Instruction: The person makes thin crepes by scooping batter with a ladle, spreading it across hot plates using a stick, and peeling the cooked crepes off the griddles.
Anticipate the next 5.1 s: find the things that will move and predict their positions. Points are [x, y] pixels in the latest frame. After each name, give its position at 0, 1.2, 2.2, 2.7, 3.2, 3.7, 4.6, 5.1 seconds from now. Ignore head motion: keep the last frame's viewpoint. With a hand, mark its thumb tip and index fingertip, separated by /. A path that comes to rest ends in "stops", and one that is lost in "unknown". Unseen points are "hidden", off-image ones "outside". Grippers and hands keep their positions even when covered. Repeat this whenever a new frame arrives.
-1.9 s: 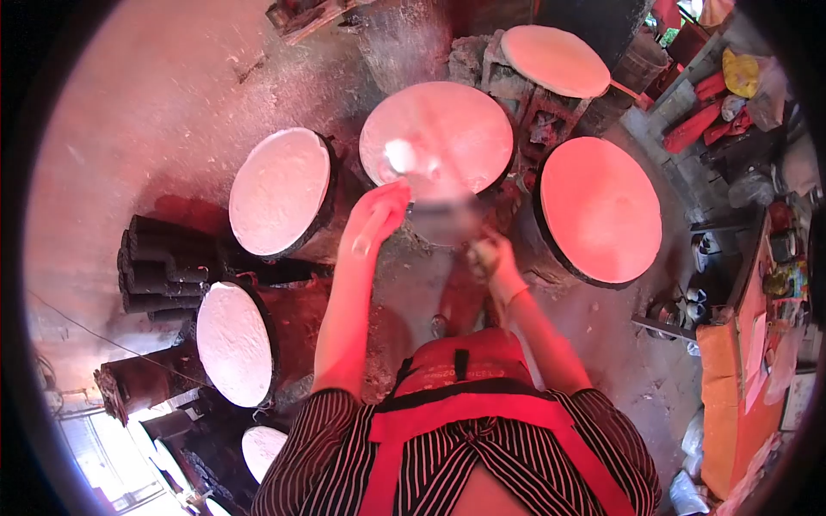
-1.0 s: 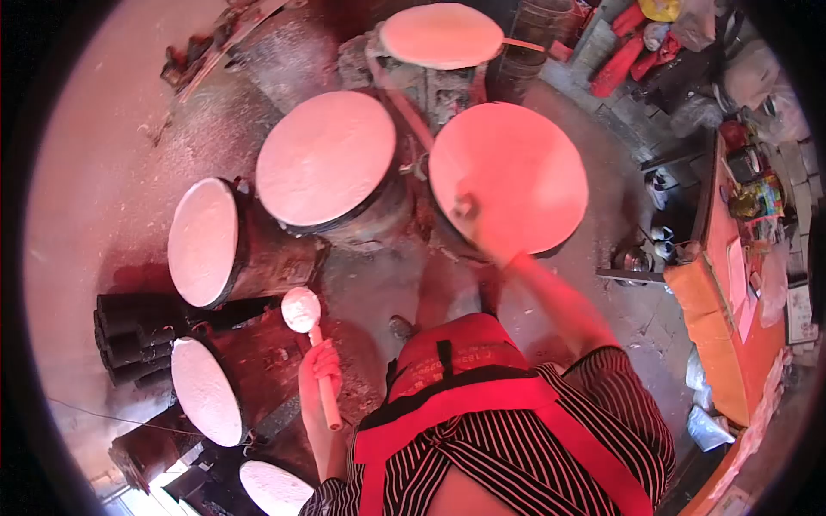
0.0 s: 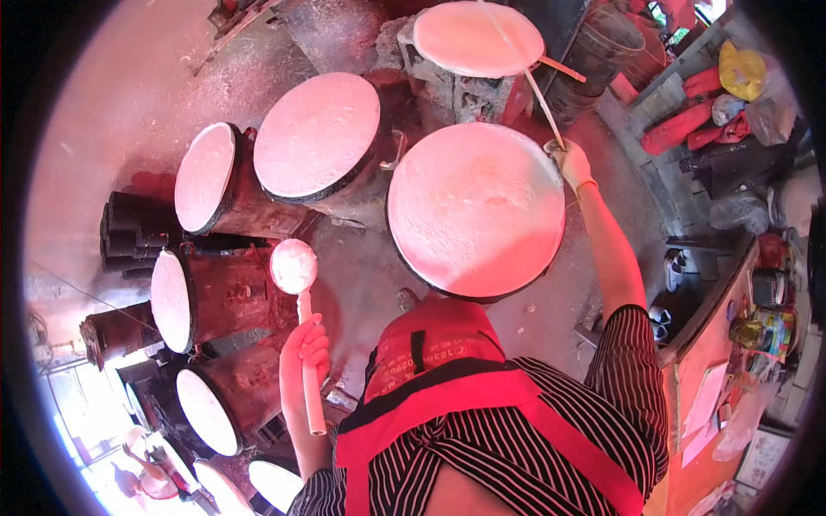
ladle with pale handle: [305, 310] [266, 163] [330, 450] outside outside outside [439, 495] [594, 280]
long flat wooden spreading stick: [537, 90] [395, 5] [308, 349] outside outside outside [479, 362] [627, 258]
thin round crepe: [476, 210] [455, 4] [475, 39] stops
left hand: [306, 321]/[314, 316] [268, 173]/[271, 174] [330, 449]/[331, 444] outside outside outside [440, 504]/[447, 499] [595, 293]/[588, 277]
right hand: [547, 147]/[548, 149] outside [364, 346]/[359, 340] [384, 498]/[376, 505] [393, 505]/outside outside [542, 375]/[529, 366] [639, 302]/[634, 276]

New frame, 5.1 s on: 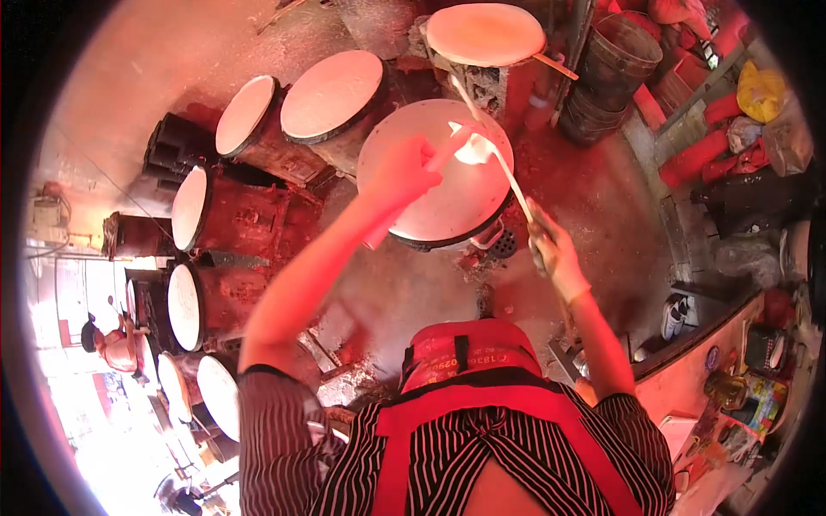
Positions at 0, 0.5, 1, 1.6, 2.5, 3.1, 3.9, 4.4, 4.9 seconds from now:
ladle with pale handle: [432, 165] [408, 99] [310, 168] [278, 244] [310, 284] [315, 304] [266, 291] [238, 323] [256, 311]
long flat wooden spreading stick: [511, 181] [480, 171] [426, 198] [417, 194] [451, 171] [436, 159] [407, 251] [330, 223] [331, 237]
left hand: [432, 177]/[426, 162] [409, 111]/[418, 118] [318, 198]/[316, 210] [290, 261]/[299, 266] [324, 288]/[336, 289] [318, 312]/[337, 321] [275, 305]/[277, 313] [247, 333]/[255, 331] [264, 327]/[273, 326]
right hand: [526, 232]/[526, 207] [479, 202]/[490, 186] [425, 194]/[436, 187] [413, 192]/[425, 183] [475, 190]/[468, 175] [471, 177]/[466, 179] [391, 281]/[390, 270] [326, 227]/[336, 215] [336, 248]/[343, 237]

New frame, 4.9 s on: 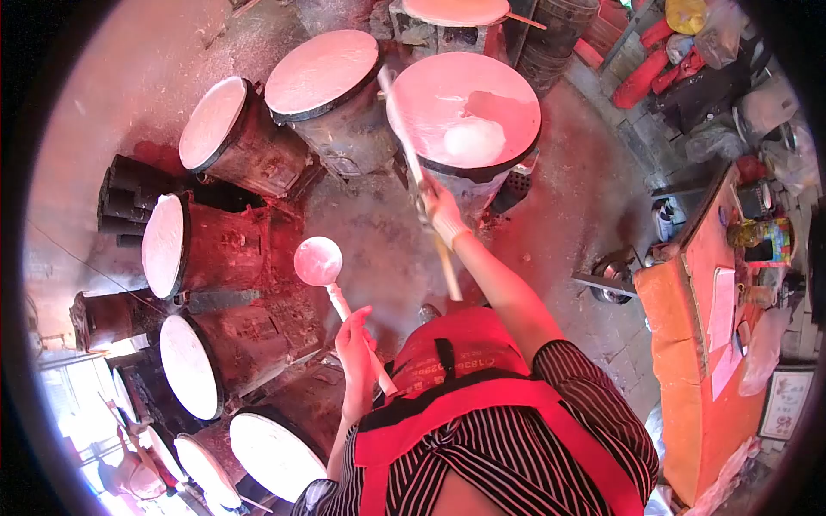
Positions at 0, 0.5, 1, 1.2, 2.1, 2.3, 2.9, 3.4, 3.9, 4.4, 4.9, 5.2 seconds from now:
ladle with pale handle: [338, 299] [402, 249] [450, 218] [440, 211] [455, 174] [468, 149] [387, 166] [263, 197] [166, 194] [136, 194] [140, 155] [153, 115]
long flat wooden spreading stick: [417, 174] [482, 171] [508, 124] [541, 150] [525, 141] [525, 147] [458, 160] [386, 125] [211, 122] [176, 169] [210, 3] outside
thin round crepe: [213, 123] [213, 123] [213, 123] [213, 123] [213, 123] [213, 123] [213, 123] [213, 123] [213, 123] [212, 123] [227, 42] outside
left hand: [357, 316]/[369, 310] [417, 263]/[431, 261] [452, 237]/[459, 233] [454, 228]/[459, 228] [464, 181]/[462, 190] [476, 152]/[474, 156] [392, 165]/[398, 169] [264, 202]/[266, 200] [169, 193]/[172, 191] [137, 194]/[139, 190] [140, 156]/[142, 154] [152, 120]/[147, 121]
right hand: [432, 182]/[429, 173] [508, 184]/[500, 185] [529, 144]/[522, 130] [538, 150]/[537, 141] [555, 174]/[548, 164] [537, 186]/[535, 175] [500, 198]/[498, 189] [397, 171]/[398, 159] [209, 121]/[215, 119] [191, 158]/[181, 149] [215, 12]/[216, 11] outside

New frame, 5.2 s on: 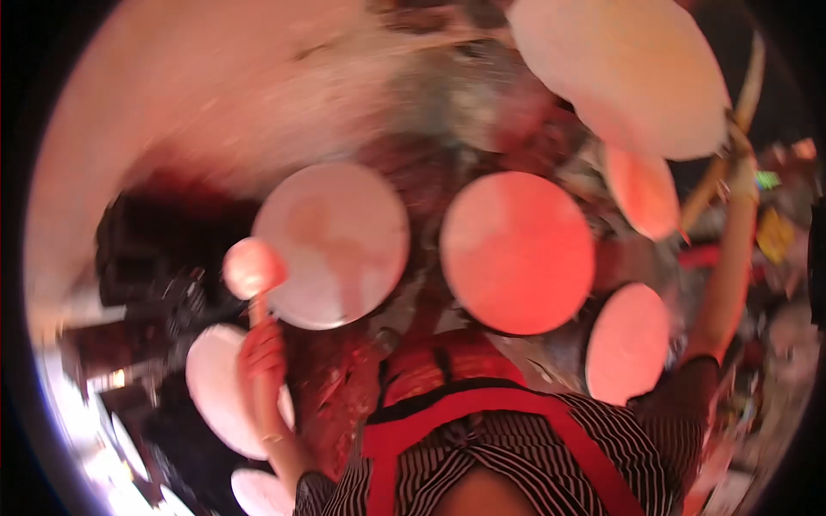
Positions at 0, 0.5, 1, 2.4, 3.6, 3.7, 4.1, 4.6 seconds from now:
ladle with pale handle: [259, 313] [317, 262] [326, 246] [251, 401] [320, 419] [332, 423] [331, 422] [302, 454]
long flat wooden spreading stick: [733, 135] [675, 231] [661, 249] [334, 284] [340, 260] [343, 245] [376, 289] [374, 363]
thin round crepe: [619, 71] [642, 181] stops
left hand: [259, 326]/[251, 336] [292, 273]/[317, 245] [317, 259]/[337, 245] [244, 401]/[252, 401] [313, 423]/[325, 409] [326, 428]/[336, 414] [324, 430]/[339, 415] [303, 459]/[317, 450]
right hand: [733, 120]/[726, 111] [670, 223]/[669, 224] [661, 238]/[655, 236] [328, 282]/[329, 275] [385, 264]/[368, 258] [394, 239]/[374, 234] [431, 286]/[413, 279] [432, 389]/[420, 371]

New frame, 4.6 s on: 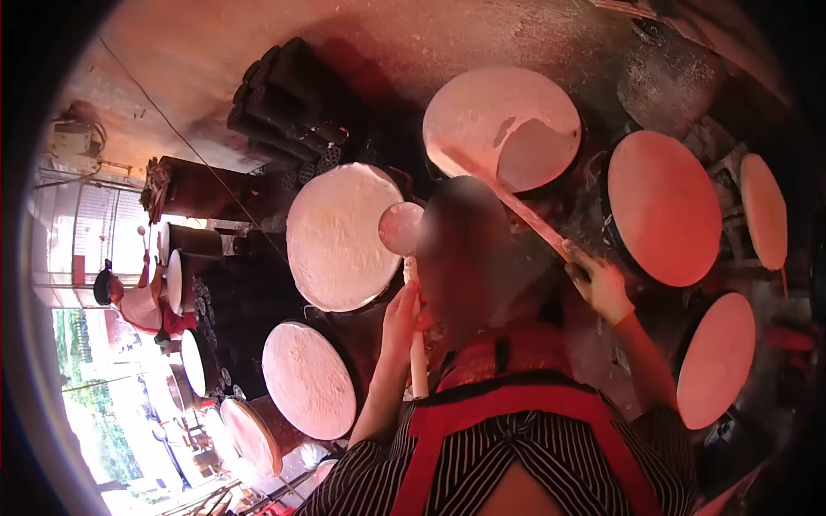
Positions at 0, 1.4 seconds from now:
ladle with pale handle: [412, 277] [414, 334]
left hand: [410, 283]/[430, 282] [423, 340]/[438, 336]
right hand: [575, 270]/[573, 242] [516, 216]/[516, 212]

